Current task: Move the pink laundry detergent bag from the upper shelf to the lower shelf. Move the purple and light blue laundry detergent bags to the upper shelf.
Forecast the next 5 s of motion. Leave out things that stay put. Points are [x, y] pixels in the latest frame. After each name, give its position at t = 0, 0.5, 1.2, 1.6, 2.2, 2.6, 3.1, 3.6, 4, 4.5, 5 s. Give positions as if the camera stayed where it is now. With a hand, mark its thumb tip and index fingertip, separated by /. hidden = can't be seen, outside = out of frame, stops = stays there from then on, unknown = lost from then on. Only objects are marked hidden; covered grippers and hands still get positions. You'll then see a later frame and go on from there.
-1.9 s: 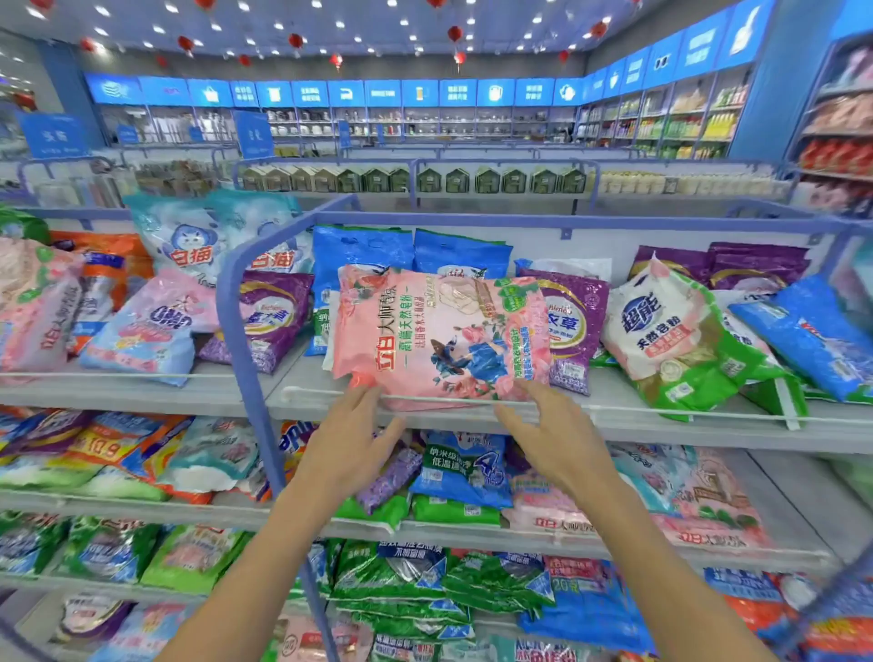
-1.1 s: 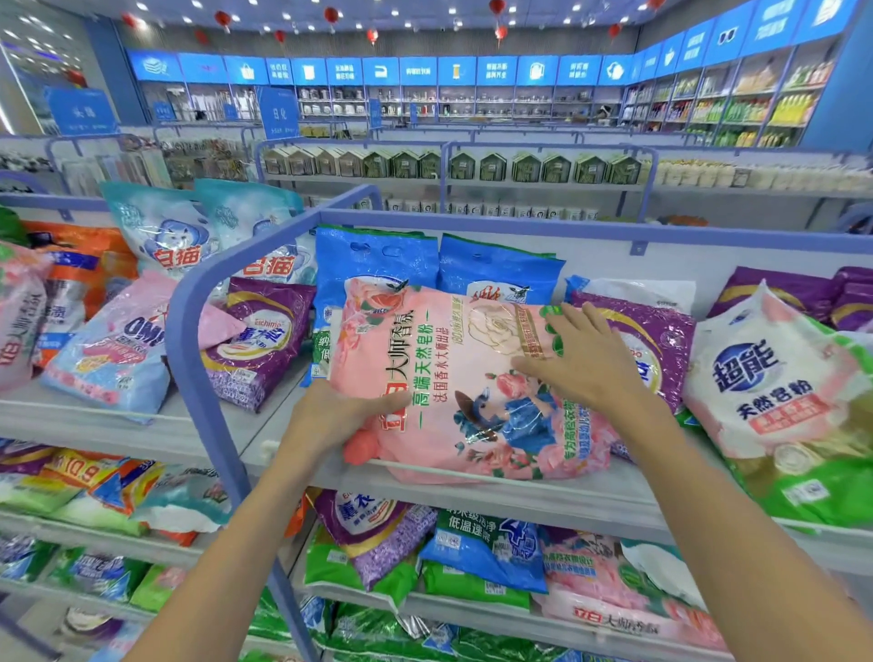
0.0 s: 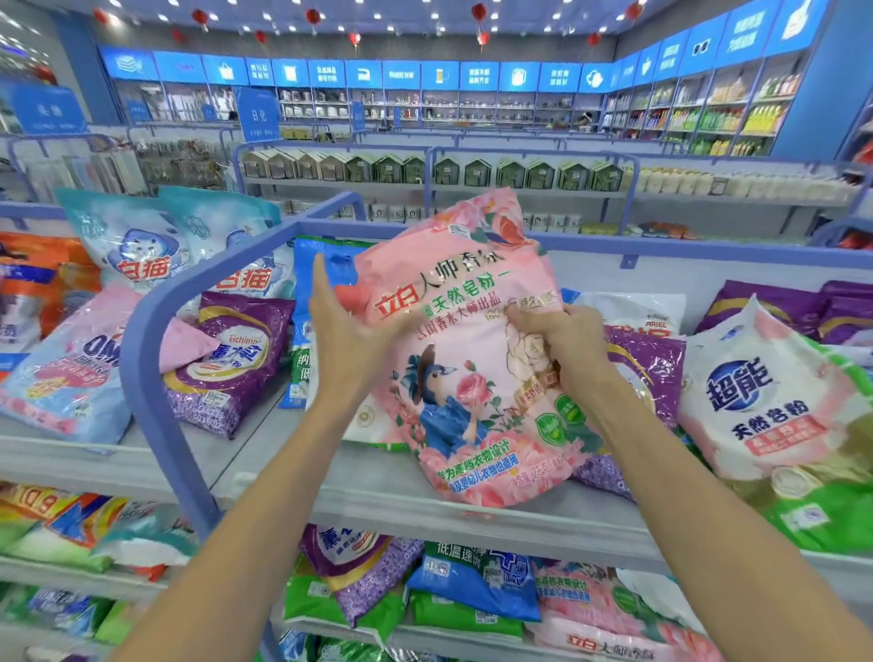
pink detergent bag with spout: [471, 348] [559, 333] outside outside outside outside outside [848, 600] outside stops
light blue cat detergent bag: [662, 596] [662, 596] [662, 596] [662, 596] [662, 596] [662, 596] [662, 596] [662, 596] [662, 596] [662, 596] [764, 607]
left hand: [434, 317]/[345, 268] [509, 362]/[492, 335] outside outside outside outside outside [847, 596]/[773, 554] outside/[831, 598] [754, 574]/[733, 553] [730, 585]/[681, 592]
right hand: [505, 323]/[515, 318] [638, 280]/[630, 279] outside/[832, 645] outside outside outside outside outside outside outside [753, 586]/[741, 597]

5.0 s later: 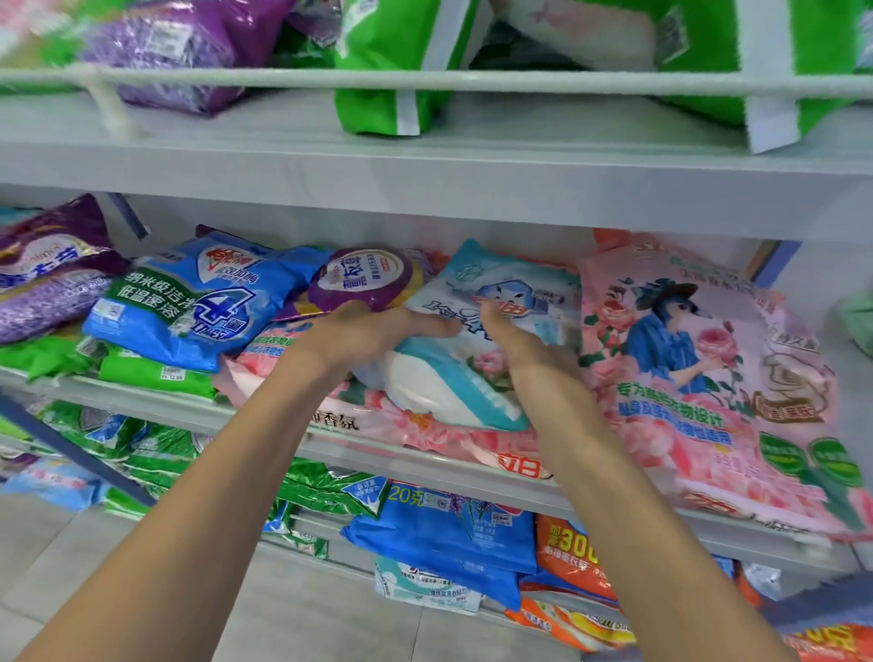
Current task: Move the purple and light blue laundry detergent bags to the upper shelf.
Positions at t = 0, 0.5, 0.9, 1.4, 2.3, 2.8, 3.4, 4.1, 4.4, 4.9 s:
light blue cat detergent bag: [471, 334] [446, 359] [438, 375] [432, 349] [372, 578] hidden outside outside outside outside
purple lavender detergent bag: [362, 280] [362, 280] [365, 273] [307, 309] [111, 427] hidden outside [9, 22] outside outside
left hand: [462, 324]/[416, 348] [352, 298]/[365, 322] [349, 276]/[348, 282] [252, 259]/[272, 262] [43, 593]/[108, 410] unknown
right hand: [476, 312]/[488, 349] [464, 394]/[485, 344] [466, 418]/[483, 357] [457, 408]/[470, 319] outside/[445, 564] unknown

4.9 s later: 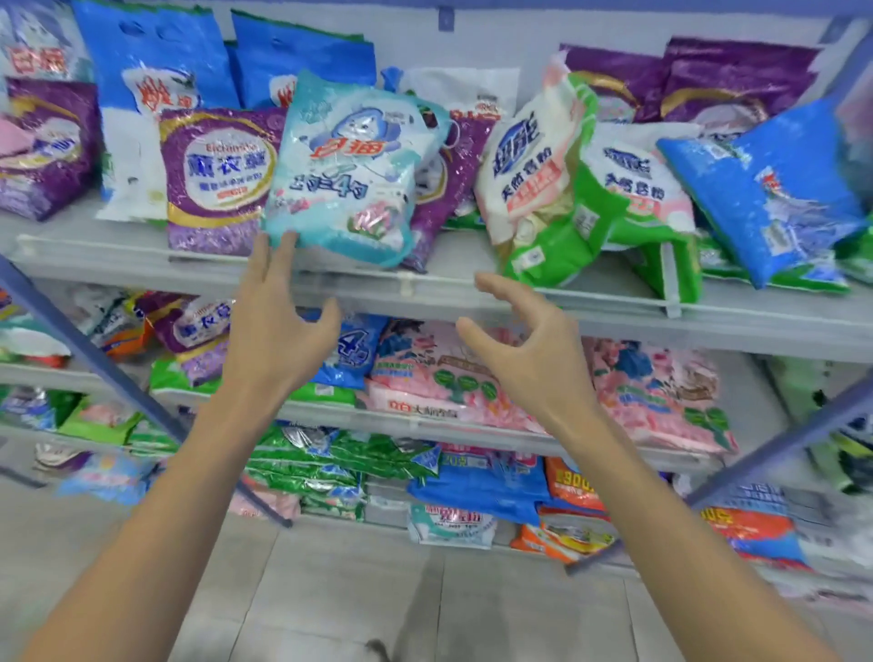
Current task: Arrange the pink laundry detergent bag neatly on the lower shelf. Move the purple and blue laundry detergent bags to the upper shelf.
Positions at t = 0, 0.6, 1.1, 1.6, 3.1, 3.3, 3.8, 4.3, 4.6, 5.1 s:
pink detergent bag with spout: [655, 393] [655, 393] [654, 372] [637, 369] [564, 346] [566, 350] [577, 350] [561, 327] stops
blue detergent bag: [352, 348] [352, 348] [352, 348] [352, 348] [352, 348] [352, 348] [352, 348] [352, 348] [352, 348] [322, 341]
left hand: [329, 299]/[287, 234] [531, 434]/[509, 390] [656, 384]/[602, 371] [636, 384]/[596, 367] [543, 310]/[519, 312] [550, 325]/[533, 328] [549, 385]/[530, 377] [418, 375]/[414, 362] [311, 373]/[302, 359] [207, 335]/[202, 343]
right hand: [461, 321]/[475, 276] [600, 422]/[604, 393] [679, 383]/[702, 393] [676, 367]/[668, 363] [621, 321]/[616, 316] [620, 351]/[613, 348] [619, 390]/[643, 414] [535, 389]/[540, 375] [433, 379]/[449, 356] [306, 314]/[343, 331]

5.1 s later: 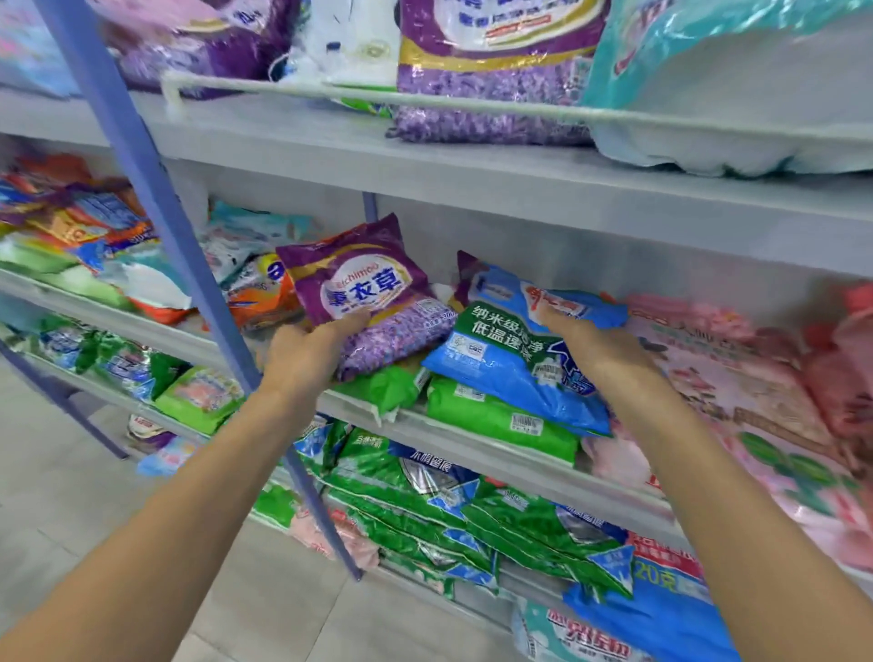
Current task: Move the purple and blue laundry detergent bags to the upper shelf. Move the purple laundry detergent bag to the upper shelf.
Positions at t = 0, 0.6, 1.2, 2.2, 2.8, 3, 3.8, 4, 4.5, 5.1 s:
purple lavender detergent bag: [366, 296] [352, 304] [334, 314] outside outside outside outside stops
blue detergent bag: [525, 348] [568, 351] [638, 362] [595, 416] [619, 15] [572, 3] [541, 72] [527, 59] stops
left hand: [375, 306]/[358, 320] [360, 354]/[350, 313] [317, 356]/[274, 265] outside outside outside [222, 40]/outside [219, 99]/[216, 36] [324, 356]/[334, 289] [401, 375]/[401, 331]
right hand: [530, 297]/[557, 339] [566, 356]/[570, 355] [664, 343]/[633, 332] unknown

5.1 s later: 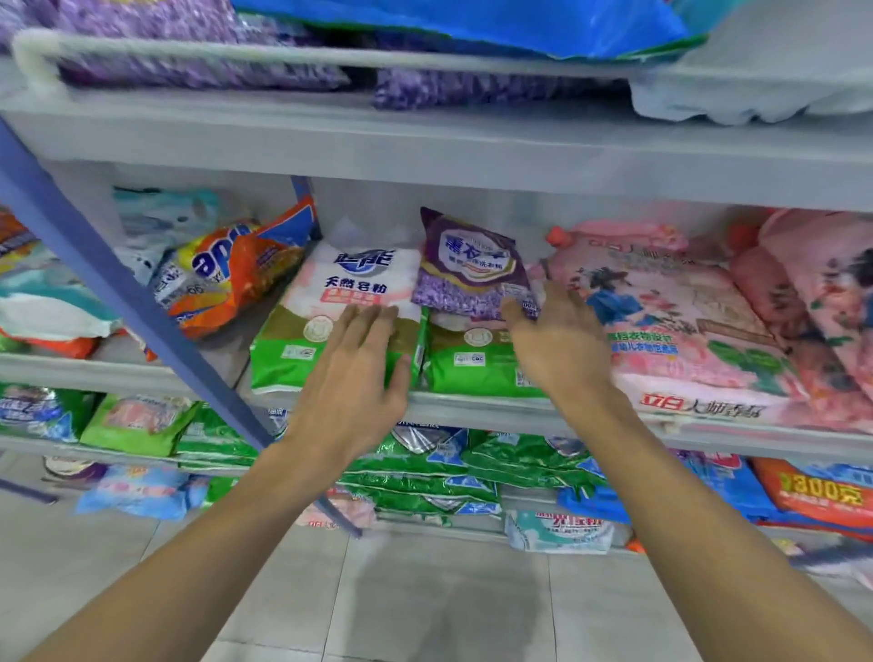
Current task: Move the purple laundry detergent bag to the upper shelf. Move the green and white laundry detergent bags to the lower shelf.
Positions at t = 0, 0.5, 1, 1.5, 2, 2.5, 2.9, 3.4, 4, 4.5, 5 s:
purple lavender detergent bag: [471, 269] [471, 274] [502, 328] [464, 498] [452, 505] outside outside outside outside stops
left hand: [401, 360]/[386, 313] [399, 342]/[385, 297] [440, 357]/[456, 340] [431, 561]/[433, 456] [378, 645]/[363, 426] unknown
right hand: [508, 297]/[546, 281] [472, 303]/[491, 290] [508, 400]/[528, 325] [519, 477]/[504, 423] [551, 540]/[544, 383] unknown

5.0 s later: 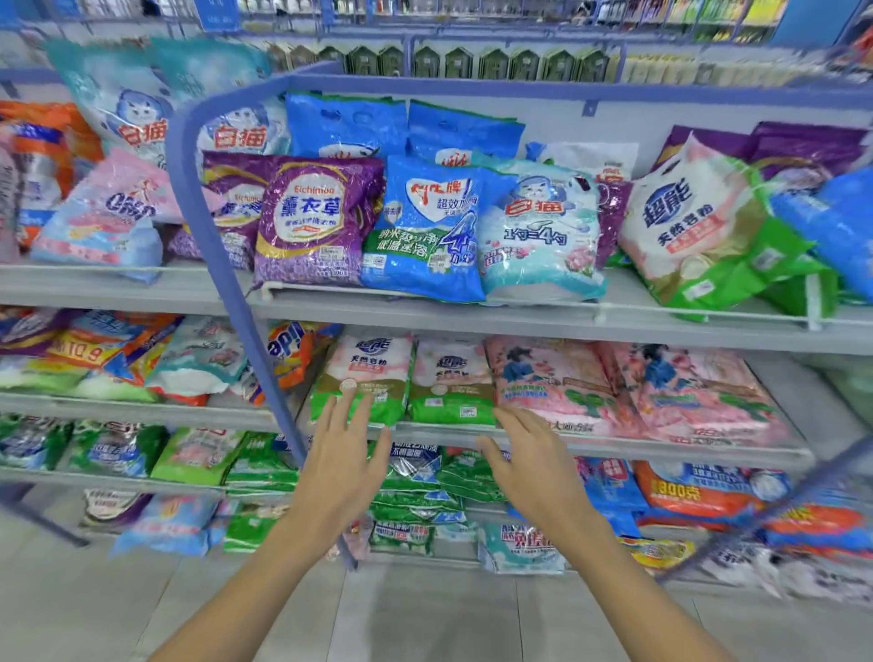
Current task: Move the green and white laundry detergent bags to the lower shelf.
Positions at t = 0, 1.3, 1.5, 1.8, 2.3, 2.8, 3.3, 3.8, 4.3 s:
green and white detergent bag: [703, 229] [703, 229] [703, 229] [681, 241] [707, 212] [666, 207] [654, 207] [640, 215] [617, 207]
green and white detergent bag: [805, 280] [805, 280] [805, 280] [805, 280] [805, 280] [805, 280] [805, 280] [774, 232] [759, 243]
left hand: [386, 427]/[366, 388] [704, 249]/[666, 244] [717, 223]/[661, 259] [707, 213]/[678, 251] [747, 173]/[705, 180] [705, 143]/[676, 142] [700, 187]/[666, 181] [673, 202]/[642, 188] [649, 174]/[628, 169]
right hand: [484, 434]/[496, 403] [852, 235]/[867, 239] [837, 211]/[820, 225] [730, 194]/[725, 216] [761, 238]/[755, 214] [742, 179]/[723, 178] [719, 157]/[711, 164] [763, 229]/[785, 257] [718, 225]/[713, 244]

